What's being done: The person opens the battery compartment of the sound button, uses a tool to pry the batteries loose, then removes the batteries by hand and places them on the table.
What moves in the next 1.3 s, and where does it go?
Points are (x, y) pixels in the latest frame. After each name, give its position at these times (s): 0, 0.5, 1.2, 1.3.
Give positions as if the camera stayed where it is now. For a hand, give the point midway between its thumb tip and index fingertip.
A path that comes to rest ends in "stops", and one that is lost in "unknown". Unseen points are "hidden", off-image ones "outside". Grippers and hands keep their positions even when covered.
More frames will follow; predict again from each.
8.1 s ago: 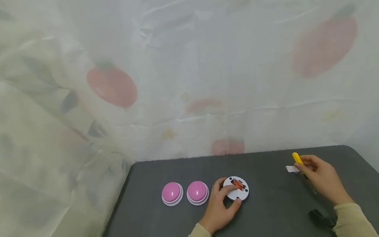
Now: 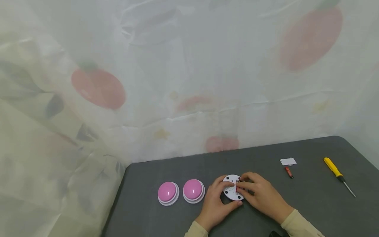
red and black battery: (237, 188) (240, 185) (246, 180) (249, 178)
right hand: (234, 190) (234, 187) (240, 183) (242, 181)

